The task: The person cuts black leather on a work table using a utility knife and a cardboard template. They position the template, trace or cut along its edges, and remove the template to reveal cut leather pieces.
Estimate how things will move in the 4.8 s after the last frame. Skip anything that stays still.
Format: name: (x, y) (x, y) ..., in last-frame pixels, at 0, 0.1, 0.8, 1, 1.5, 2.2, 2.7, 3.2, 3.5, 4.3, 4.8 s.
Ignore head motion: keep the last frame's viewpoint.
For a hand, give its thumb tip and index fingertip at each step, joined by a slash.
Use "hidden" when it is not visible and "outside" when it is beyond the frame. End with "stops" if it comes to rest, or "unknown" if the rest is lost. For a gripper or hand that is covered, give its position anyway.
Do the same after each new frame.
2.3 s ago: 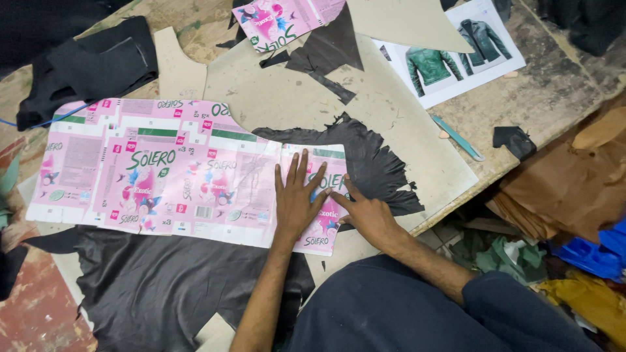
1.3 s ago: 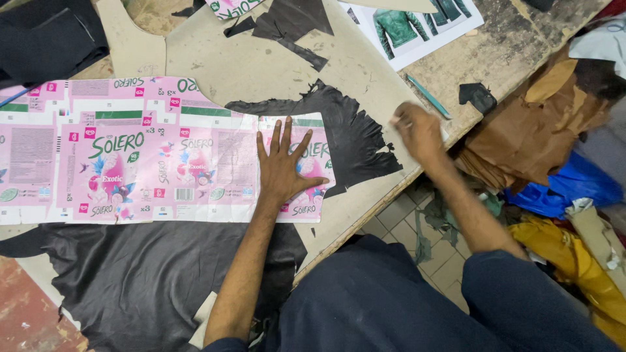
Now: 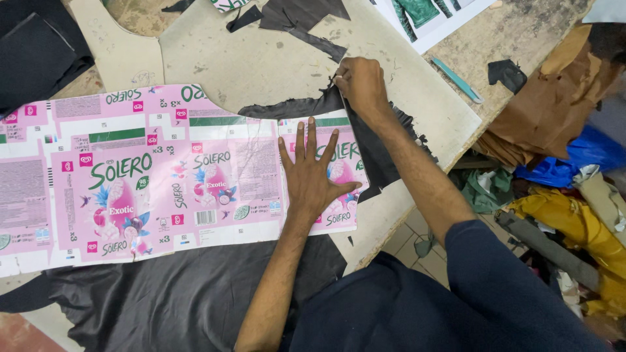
small peach tailor's chalk: (337, 78) (343, 87) (359, 151) (384, 207) (369, 199) (358, 213) (366, 196) (370, 186) (377, 179) (396, 160) (396, 160)
left hand: (361, 190)/(337, 132) (361, 191)/(338, 133) (363, 190)/(338, 137) (362, 190)/(337, 137) (359, 184)/(338, 138) (357, 184)/(336, 137) (356, 185)/(335, 137) (354, 179)/(335, 136) (325, 163)/(317, 129) (291, 169)/(271, 140) (287, 168)/(271, 140)
right hand: (336, 81)/(340, 80) (343, 93)/(346, 91) (359, 151)/(363, 149) (382, 205)/(383, 198) (378, 196)/(368, 196) (366, 210)/(359, 207) (366, 199)/(367, 190) (372, 186)/(374, 177) (373, 168)/(380, 140) (303, 169)/(305, 127) (275, 143)/(282, 99)

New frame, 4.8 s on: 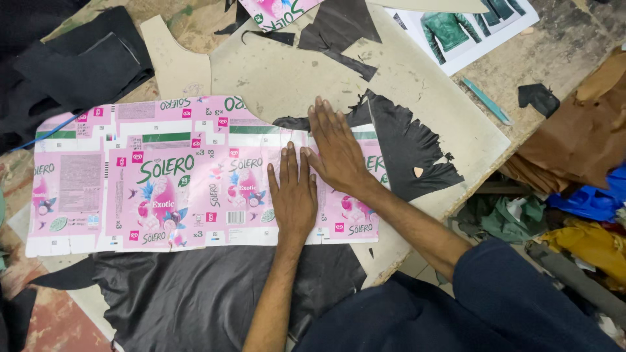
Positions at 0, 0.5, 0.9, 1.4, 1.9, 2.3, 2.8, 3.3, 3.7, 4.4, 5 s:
small peach tailor's chalk: (418, 172) (418, 172) (418, 172) (418, 172) (418, 172) (418, 172) (418, 172) (418, 172) (419, 173) (309, 124) (351, 115)
left hand: (314, 175)/(302, 148) (314, 177)/(304, 149) (313, 176)/(304, 149) (312, 180)/(304, 157) (330, 249)/(328, 204) (283, 249)/(305, 218) (285, 240)/(303, 217) (285, 237)/(303, 215) (285, 233)/(300, 214) stops
right hand: (305, 151)/(314, 113) (375, 198)/(387, 166) (345, 201)/(349, 191) (326, 208)/(326, 177) (372, 190)/(374, 167) (373, 188)/(373, 167) (374, 184)/(374, 162) (372, 184)/(374, 161) (414, 188)/(408, 172) (309, 129)/(310, 123) (361, 128)/(353, 122)

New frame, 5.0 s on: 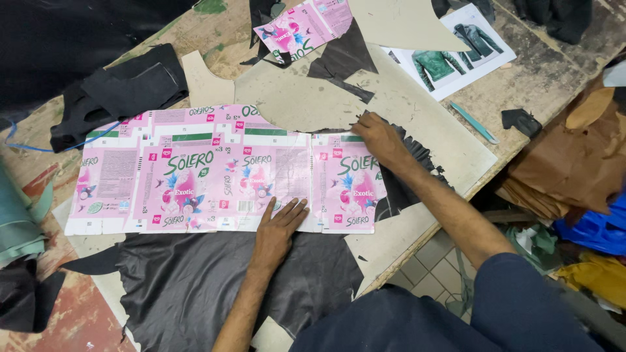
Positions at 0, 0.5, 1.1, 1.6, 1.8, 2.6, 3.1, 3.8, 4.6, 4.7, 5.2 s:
pink Solero cardboard template: (222, 174) (224, 180) (208, 161) (409, 142) (457, 102) outside stops
small peach tailor's chalk: (355, 127) (455, 142) (480, 138) stops
teal utility knife: (473, 122) (473, 122) (473, 122) (473, 122) (473, 122) (473, 122) (475, 109) (398, 145) (406, 163) (411, 179) (440, 250)
left hand: (290, 225)/(307, 208) (269, 226)/(286, 206) (262, 236)/(260, 231) (507, 208)/(531, 207) (542, 156)/(569, 150) (515, 214)/(516, 204) (455, 197)/(460, 182) (392, 120)/(391, 115) (394, 114)/(395, 109) stops
right hand: (362, 134)/(355, 129) (450, 141)/(454, 135) (464, 184)/(444, 173) (569, 162)/(546, 127) outside (498, 123)/(495, 108) (499, 110)/(500, 105) (398, 142)/(400, 130) (401, 159)/(400, 144) (406, 173)/(404, 157) (436, 248)/(429, 229)

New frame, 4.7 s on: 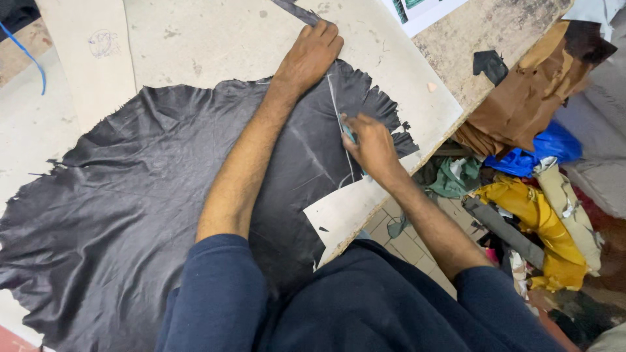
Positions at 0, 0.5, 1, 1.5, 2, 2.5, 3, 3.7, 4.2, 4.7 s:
teal utility knife: (349, 134) (376, 216) (370, 185) (255, 116) (246, 110) (281, 153) (354, 209) (360, 149) (414, 142) (376, 131)
tiny triangular black leather scrap: hidden hidden hidden hidden hidden hidden hidden (339, 189) (369, 175) (364, 193)
left hand: (331, 50)/(333, 42) (328, 47)/(332, 38) (238, 98)/(220, 83) (226, 95)/(216, 93) (221, 95)/(236, 81) (222, 95)/(242, 83) (218, 94)/(242, 77) (326, 196)/(315, 169) (331, 202)/(320, 173) (297, 167)/(275, 148)
right hand: (344, 136)/(343, 116) (371, 221)/(366, 200) (367, 189)/(359, 168) (253, 116)/(249, 98) (247, 111)/(238, 93) (286, 157)/(278, 141) (358, 207)/(344, 198) (348, 175)/(329, 183) (381, 163)/(365, 163) (378, 136)/(375, 128)

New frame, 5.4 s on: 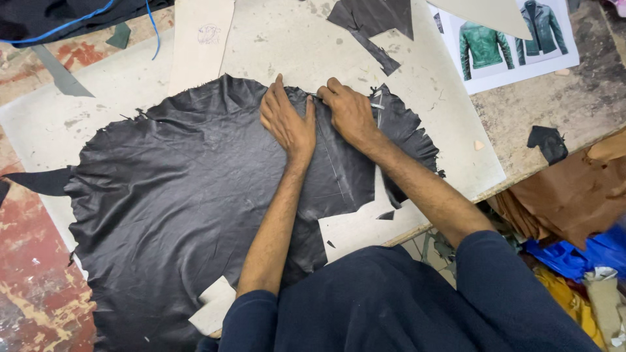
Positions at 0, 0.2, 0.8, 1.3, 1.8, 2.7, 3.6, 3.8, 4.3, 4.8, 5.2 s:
teal utility knife: (370, 105) (395, 108) (410, 106) (461, 112) (449, 112) (447, 122) stops
large black leather hide: (205, 196) (205, 196) (205, 196) (205, 196) (211, 200) (192, 207) (187, 203) (182, 205) stops
ragged black leather offcut: (408, 137) (411, 143) (403, 169) (410, 158) (425, 120) (412, 109) stops
left hand: (310, 99)/(278, 78) (311, 99)/(283, 77) (330, 98)/(327, 96) (335, 90)/(333, 71) (355, 126)/(348, 116) (278, 214)/(287, 205) (297, 148)/(290, 126) (311, 173)/(292, 138) (314, 179)/(293, 140) stops
right hand: (328, 100)/(323, 96) (351, 104)/(345, 100) (376, 107)/(366, 103) (438, 115)/(430, 104) (429, 123)/(439, 101) (326, 225)/(315, 212) (338, 205)/(314, 189) (336, 205)/(316, 192) (379, 196)/(371, 188) (380, 197)/(373, 190) (384, 201)/(375, 195)

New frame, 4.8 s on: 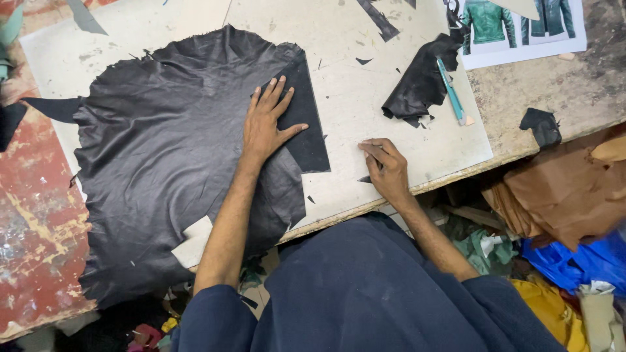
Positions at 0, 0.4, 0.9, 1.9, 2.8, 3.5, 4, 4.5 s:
teal utility knife: (451, 91) (451, 91) (446, 72) (258, 70) (326, 19) (321, 116) (313, 107) (272, 90)
left hand: (308, 129)/(291, 89) (309, 130)/(293, 89) (308, 128)/(293, 87) (293, 108)/(267, 73) (289, 109)/(264, 74) (256, 73)/(276, 68) (256, 75)/(278, 68) (258, 79)/(281, 68)
right hand: (368, 153)/(361, 145) (370, 157)/(362, 148) (453, 88)/(461, 70) (258, 58)/(248, 56) (327, 11)/(310, 10) (305, 123)/(299, 106) (299, 114)/(291, 98) (256, 97)/(247, 81)

